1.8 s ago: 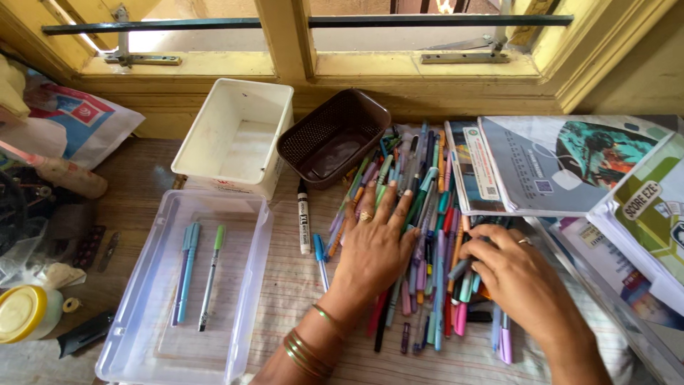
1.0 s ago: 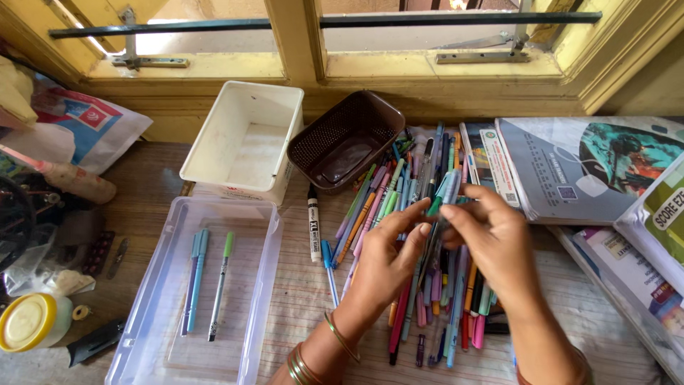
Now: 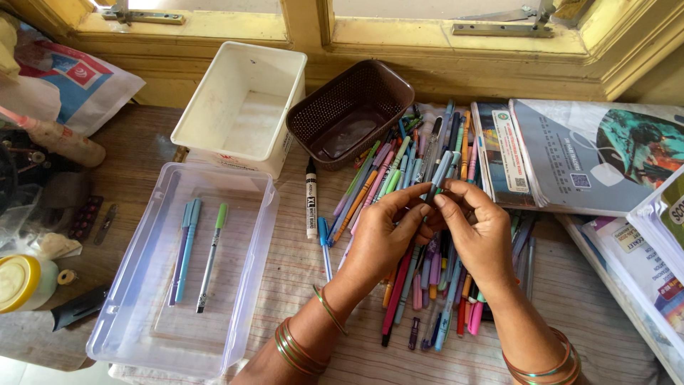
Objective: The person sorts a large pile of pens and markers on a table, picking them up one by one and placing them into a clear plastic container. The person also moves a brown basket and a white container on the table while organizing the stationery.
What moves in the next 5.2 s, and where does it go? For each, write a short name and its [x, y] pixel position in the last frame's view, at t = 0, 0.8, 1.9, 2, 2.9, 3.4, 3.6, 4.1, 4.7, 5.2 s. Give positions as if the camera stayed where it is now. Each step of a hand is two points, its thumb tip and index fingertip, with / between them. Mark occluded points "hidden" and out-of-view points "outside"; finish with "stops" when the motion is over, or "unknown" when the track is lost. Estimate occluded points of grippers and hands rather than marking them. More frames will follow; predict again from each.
dark grey pen: [429, 201] [429, 181] [233, 267] [230, 265] [192, 249] stops
grey pen with pink-purple cap: [522, 297] [522, 297] [522, 297] [522, 297] [522, 297] [522, 297] [550, 310] [555, 262] [425, 177] [460, 199]
clear pen with green cap: [212, 258] [212, 258] [212, 258] [212, 257] [178, 262] stops
left hand: [427, 210]/[430, 187] [401, 203]/[403, 183] [409, 200]/[406, 182] [408, 200]/[405, 182] [415, 211]/[413, 179] [431, 220]/[425, 186] [429, 221]/[424, 186] [433, 223]/[424, 182] [416, 212]/[415, 183] [436, 220]/[438, 198]
right hand: [439, 199]/[437, 185] [432, 178]/[457, 145] [242, 231]/[225, 219] [237, 232]/[221, 220] [322, 237]/[316, 221] [527, 308]/[550, 276] [540, 306]/[561, 265] [549, 266]/[553, 240] [424, 199]/[422, 175] [498, 176]/[492, 149]

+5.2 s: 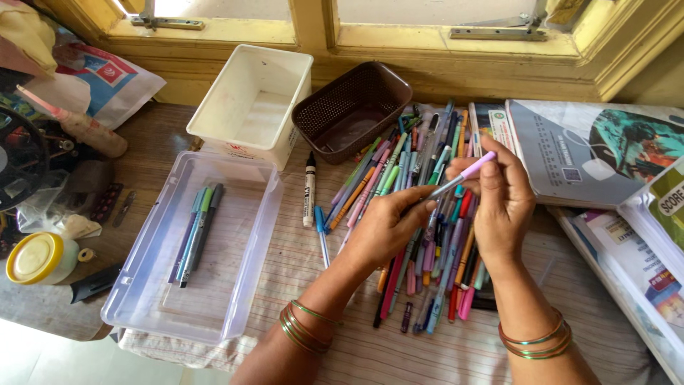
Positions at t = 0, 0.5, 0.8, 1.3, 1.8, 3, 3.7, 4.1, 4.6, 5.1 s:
grey pen with pink-purple cap: [451, 183] [468, 188] [422, 171] [222, 224] hidden [215, 230] stops
clear pen with bright blue cap: [323, 238] [323, 238] [323, 238] [323, 238] [323, 238] [385, 220] [430, 192] [411, 185] [222, 222] [224, 219]
left hand: [431, 206]/[435, 186] [448, 203]/[447, 190] [381, 202]/[382, 184] [222, 239]/[208, 236] [243, 207]/[230, 212] [382, 238]/[377, 215] [423, 216]/[418, 199] [401, 206]/[396, 192] [212, 228]/[211, 227] [220, 221]/[212, 222]
right hand: [489, 163]/[484, 140] [490, 165]/[484, 141] [465, 174]/[477, 137] [442, 181]/[447, 150] [450, 179]/[448, 155] [439, 192]/[437, 158] [448, 172]/[450, 149] [445, 175]/[448, 149] [437, 180]/[439, 152] [440, 180]/[440, 153]

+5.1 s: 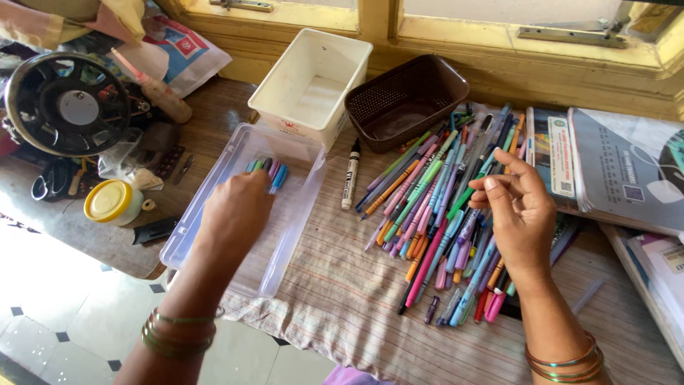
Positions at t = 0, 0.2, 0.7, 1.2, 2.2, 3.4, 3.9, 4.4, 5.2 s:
pale blue pen: hidden hidden [393, 180] [403, 173] [451, 174] [265, 170] [273, 208] [285, 211] [285, 211]
left hand: [270, 189]/[262, 189] [333, 181]/[332, 178] [383, 180]/[389, 172] [387, 183]/[385, 180] [443, 197]/[448, 152] [266, 180]/[268, 153] [264, 202]/[270, 188] [372, 184]/[387, 155] [385, 180]/[387, 172]
right hand: [490, 181]/[494, 154] [490, 181]/[491, 156] [478, 187]/[477, 164] [466, 191]/[465, 167] [448, 206]/[458, 166] [440, 202]/[436, 190] [440, 206]/[437, 192] [455, 198]/[453, 184] [460, 201]/[459, 187]

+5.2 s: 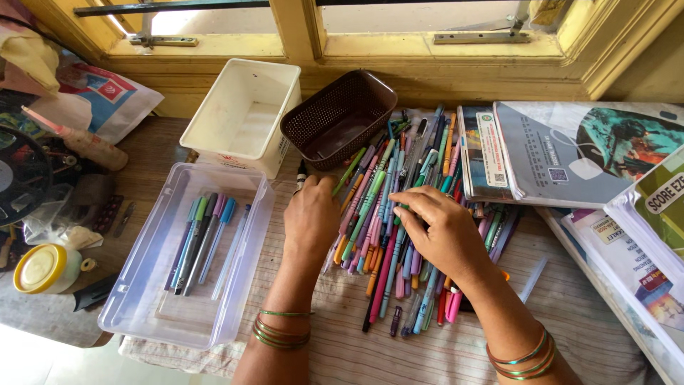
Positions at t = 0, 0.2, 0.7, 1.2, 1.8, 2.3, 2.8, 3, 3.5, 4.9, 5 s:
green pen with purple cap: [345, 176] [347, 180] [395, 207] [414, 177] [411, 178] [405, 181] [285, 194] [202, 211] [216, 226] [203, 252] [203, 252]
left hand: [329, 198]/[330, 190] [328, 197]/[332, 185] [380, 194]/[386, 189] [395, 196]/[396, 172] [398, 205]/[400, 189] [398, 201]/[396, 189] [282, 231]/[278, 208] [208, 224]/[204, 214] [213, 242]/[210, 247] [344, 214]/[347, 192] [345, 217]/[346, 193]
right hand: [397, 210]/[394, 197] [398, 210]/[395, 193] [413, 205]/[399, 190] [406, 202]/[428, 154] [407, 205]/[421, 161] [403, 209]/[416, 161] [408, 198]/[412, 162] [406, 199]/[411, 160] [403, 202]/[407, 163] [401, 202]/[396, 178] [403, 204]/[397, 178]

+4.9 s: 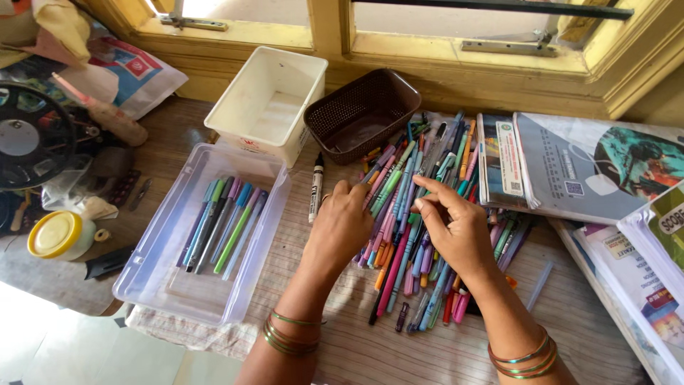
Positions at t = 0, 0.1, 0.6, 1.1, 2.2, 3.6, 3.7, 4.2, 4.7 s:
pink pen: [377, 184] [376, 185] [384, 191] [395, 177] [247, 229] [234, 235] stops
lavender pen: hidden hidden hidden hidden [372, 168] [372, 168] [372, 168] [371, 170] [414, 183]
left hand: [360, 210]/[365, 188] [362, 212]/[364, 189] [375, 190]/[378, 179] [395, 190]/[402, 187] [246, 230]/[243, 225] [327, 202]/[328, 195] [351, 192]/[354, 188] [363, 185]/[354, 186] [411, 203]/[408, 202]
right hand: [419, 202]/[416, 178] [422, 204]/[418, 178] [415, 207]/[416, 180] [393, 222]/[393, 203] [407, 202]/[404, 184] [408, 204]/[405, 186] [407, 204]/[403, 186] [406, 204]/[402, 187] [423, 198]/[422, 180]

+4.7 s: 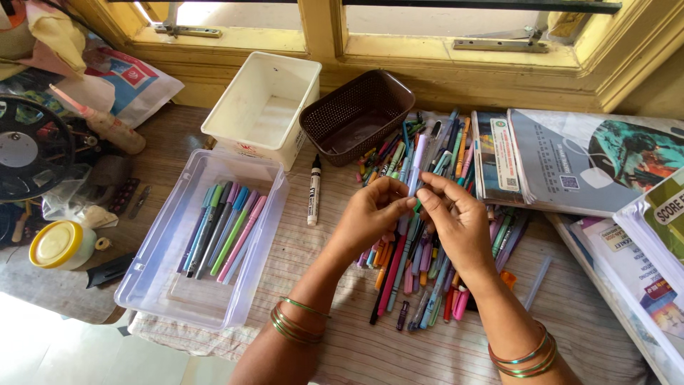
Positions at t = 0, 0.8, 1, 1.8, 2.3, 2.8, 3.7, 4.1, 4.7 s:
lavender pen: [414, 180] [417, 184] [417, 184] [397, 175] [228, 210] [251, 225] [240, 238] hidden hidden
mint green pen: [372, 208] [372, 208] [372, 208] [372, 208] [372, 208] [372, 208] [372, 208] [384, 189] [399, 197]
left hand: [411, 200]/[408, 199] [417, 208]/[419, 198] [418, 208]/[418, 198] [401, 193]/[395, 182] [226, 228]/[229, 212] [241, 243]/[242, 236] [366, 204]/[366, 200] [383, 197]/[370, 196] [392, 185]/[393, 180]
right hand: [423, 195]/[421, 177] [421, 196]/[420, 184] [420, 197]/[419, 184] [423, 192]/[418, 188] [420, 194]/[413, 186] [421, 195]/[415, 187] [428, 193]/[421, 184] [415, 199]/[411, 188] [399, 211]/[401, 183]

